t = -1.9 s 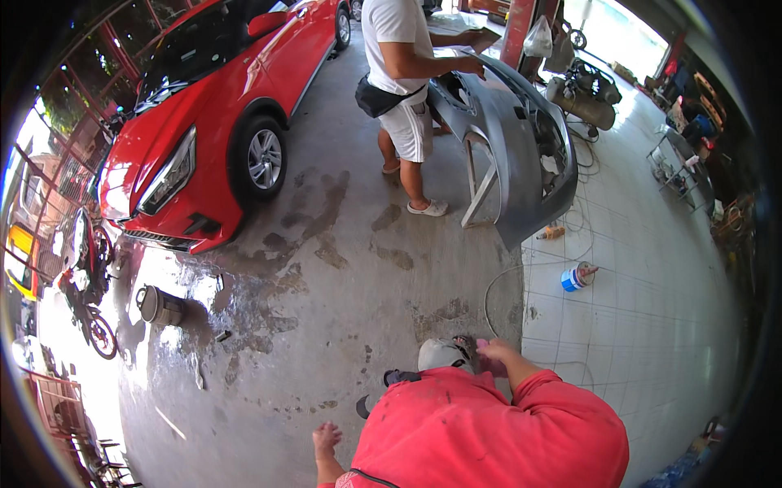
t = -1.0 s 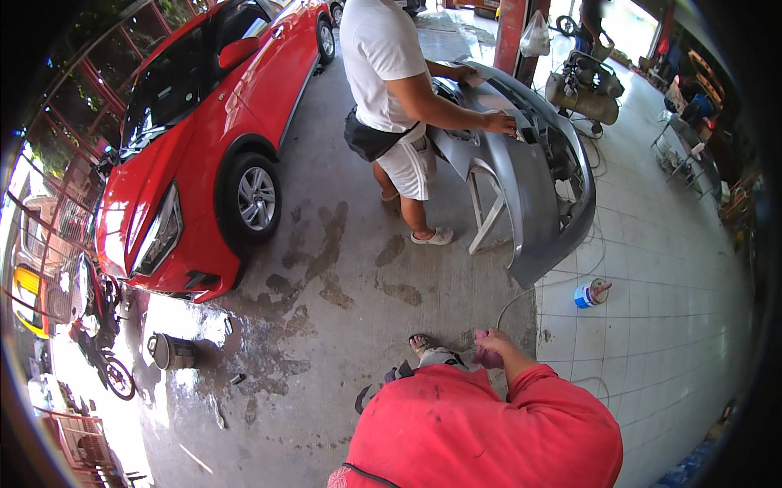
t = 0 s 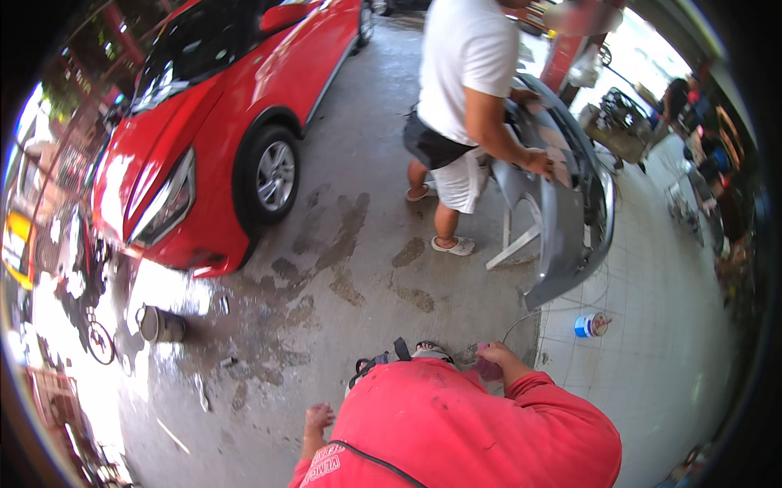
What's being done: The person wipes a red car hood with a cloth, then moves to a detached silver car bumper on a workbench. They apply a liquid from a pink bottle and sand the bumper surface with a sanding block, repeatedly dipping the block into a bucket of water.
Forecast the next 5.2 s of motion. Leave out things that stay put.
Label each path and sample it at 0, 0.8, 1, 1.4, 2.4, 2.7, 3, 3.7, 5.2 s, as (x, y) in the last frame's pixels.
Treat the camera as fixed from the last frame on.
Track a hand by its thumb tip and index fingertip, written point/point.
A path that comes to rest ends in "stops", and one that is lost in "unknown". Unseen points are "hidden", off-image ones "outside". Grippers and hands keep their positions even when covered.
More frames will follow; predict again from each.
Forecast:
pink cloth: (486, 365) (395, 307) (350, 289) (204, 276) (105, 243) (120, 204) (125, 198) (100, 204) (131, 243)
left hand: (326, 401)/(329, 404) (324, 428)/(329, 429) (308, 410)/(314, 413) (199, 331)/(197, 331) (113, 244)/(111, 240) (137, 204)/(129, 195) (145, 199)/(141, 185) (106, 199)/(103, 198) (146, 243)/(146, 241)
right hand: (474, 354)/(483, 356) (388, 300)/(403, 294) (346, 280)/(360, 275) (200, 275)/(214, 275) (170, 216)/(182, 207) (145, 207)/(155, 189) (152, 209)/(163, 186) (162, 219)/(178, 185) (160, 253)/(166, 229)

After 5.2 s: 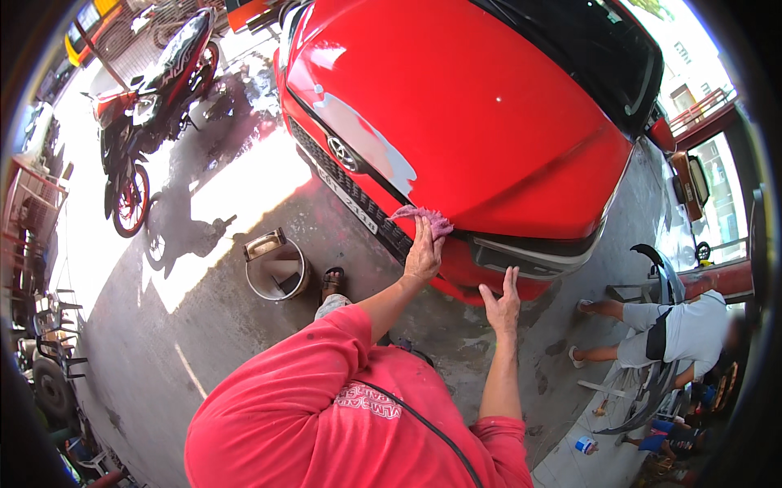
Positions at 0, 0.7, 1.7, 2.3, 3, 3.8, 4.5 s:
pink cloth: (424, 220) (276, 308) (260, 285) (258, 313) hidden hidden hidden
left hand: (442, 236)/(427, 219) (293, 298)/(298, 286) (249, 282)/(238, 272) (293, 357)/(292, 351) (369, 406)/(369, 398) (449, 463)/(450, 456) (476, 470)/(474, 465)
right hand: (481, 287)/(512, 265) (368, 433)/(363, 439) (330, 455)/(335, 455) (300, 476)/(298, 473) (301, 475)/(300, 470) outside outside

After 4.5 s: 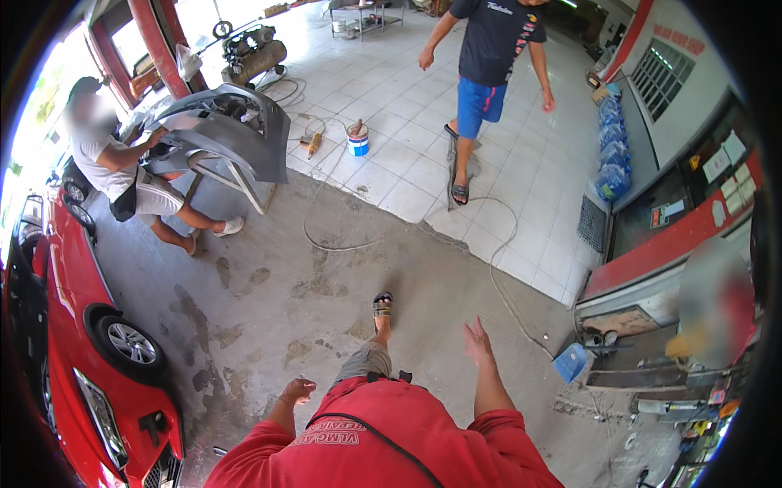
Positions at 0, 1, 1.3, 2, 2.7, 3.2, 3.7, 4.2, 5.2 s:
left hand: (314, 385)/(313, 384) (342, 289)/(342, 295) (364, 245)/(364, 250) (360, 103)/(360, 106) (366, 116)/(364, 121) (355, 86)/(355, 90) (365, 58)/(364, 63) (360, 55)/(360, 59) (352, 30)/(351, 33)
right hand: (462, 327)/(475, 320) (430, 166)/(430, 163) (432, 167)/(432, 169) (472, 123)/(474, 131) (439, 80)/(441, 86) (432, 66)/(435, 73) (426, 71)/(428, 77) (402, 23)/(404, 28) (407, 25)/(409, 30)

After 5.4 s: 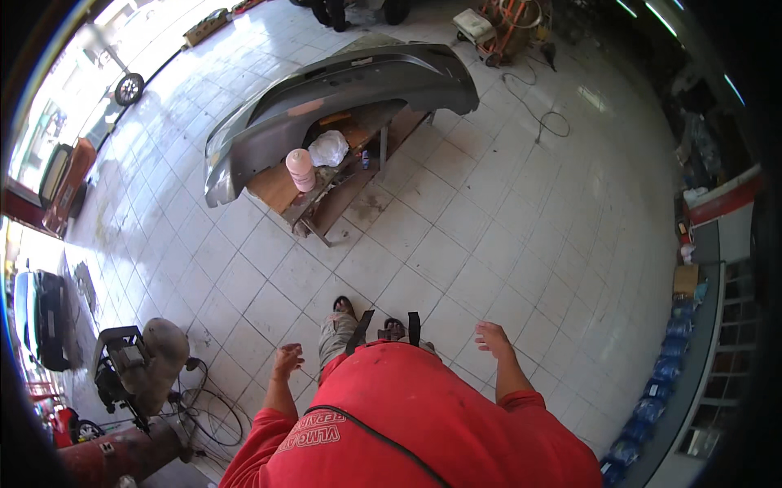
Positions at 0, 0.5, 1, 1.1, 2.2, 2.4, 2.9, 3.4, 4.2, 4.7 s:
pink bottle: (301, 170) (301, 170) (302, 165) (302, 165) (357, 30) (358, 20) (353, 38) stops
silver rear car bumper: (340, 89) (340, 89) (340, 89) (340, 89) (340, 89) (340, 89) (340, 89) (339, 91) (329, 115) (332, 117)
left hand: (301, 345)/(301, 344) (302, 289)/(290, 282) (326, 196)/(290, 180) (328, 188)/(289, 180) (357, 48)/(330, 41) (359, 30)/(334, 28) (356, 48)/(340, 42) (332, 122)/(326, 131) (340, 136)/(345, 136) (357, 147)/(358, 147)
right hand: (475, 327)/(475, 325) (443, 264)/(449, 266) (383, 118)/(384, 116) (373, 103)/(374, 102) (482, 130)/(484, 138) (476, 116)/(477, 124) (476, 83)/(477, 88) (369, 53)/(365, 54) (349, 67)/(354, 70) (342, 62)/(348, 66)

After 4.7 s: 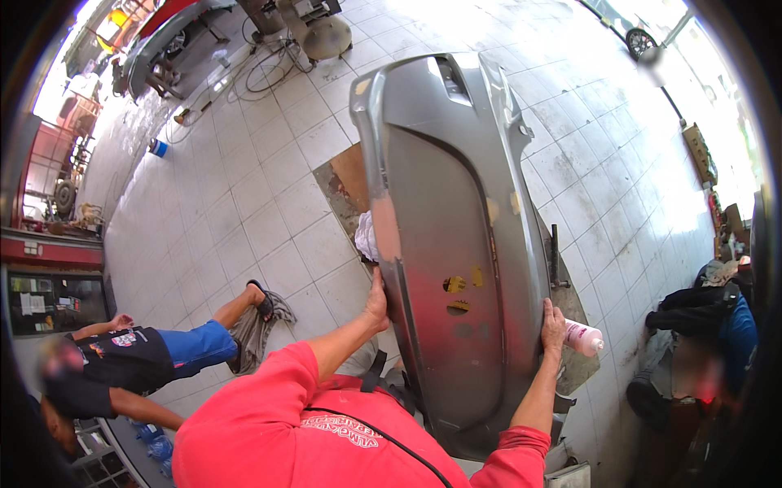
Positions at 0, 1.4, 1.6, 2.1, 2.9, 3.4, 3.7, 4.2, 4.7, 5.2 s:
pink bottle: (580, 338) (558, 274) (556, 286) (556, 222) (536, 217) stops
silver rear car bumper: (455, 256) (414, 278) (410, 280) (410, 270) (427, 244) stops
left hand: (376, 268)/(399, 273) (330, 280)/(350, 287) (328, 281)/(348, 288) (338, 284)/(356, 296) (342, 288)/(341, 298) (319, 355)/(318, 358) (297, 386)/(297, 389) (266, 374)/(269, 376) (251, 385)/(253, 388) (243, 376)/(246, 378)
right hand: (546, 302)/(544, 310) (544, 285)/(578, 286) (540, 293)/(564, 298) (542, 226)/(561, 223) (497, 273)/(525, 250) (431, 336)/(447, 300) (443, 357)/(463, 329) (422, 460)/(438, 454) (363, 427)/(380, 418) (358, 392)/(367, 388)

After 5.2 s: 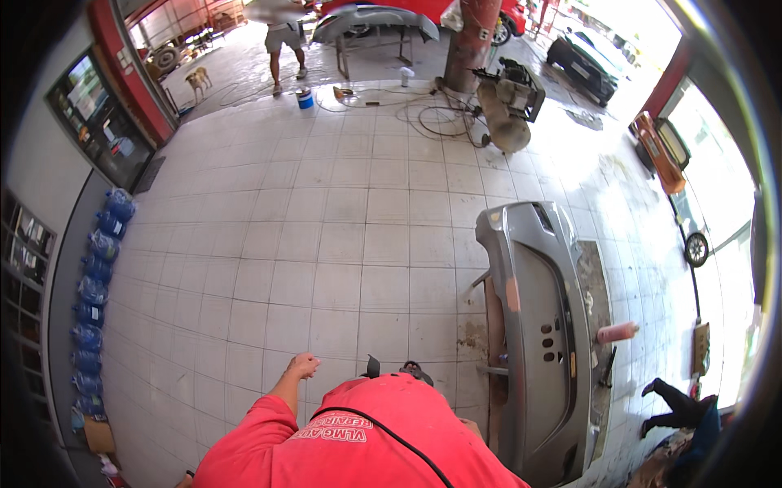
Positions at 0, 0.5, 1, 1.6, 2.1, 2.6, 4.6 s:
left hand: (318, 361)/(316, 364) (307, 377)/(308, 382) (277, 317)/(278, 324) (259, 301)/(261, 310) (236, 238)/(237, 245) (212, 154)/(212, 160) (217, 100)/(217, 103)
right hand: (451, 420)/(451, 420) (453, 334)/(455, 335) (397, 316)/(402, 316) (355, 222)/(357, 224) (278, 155)/(286, 156) (306, 157)/(310, 162) (276, 35)/(277, 37)

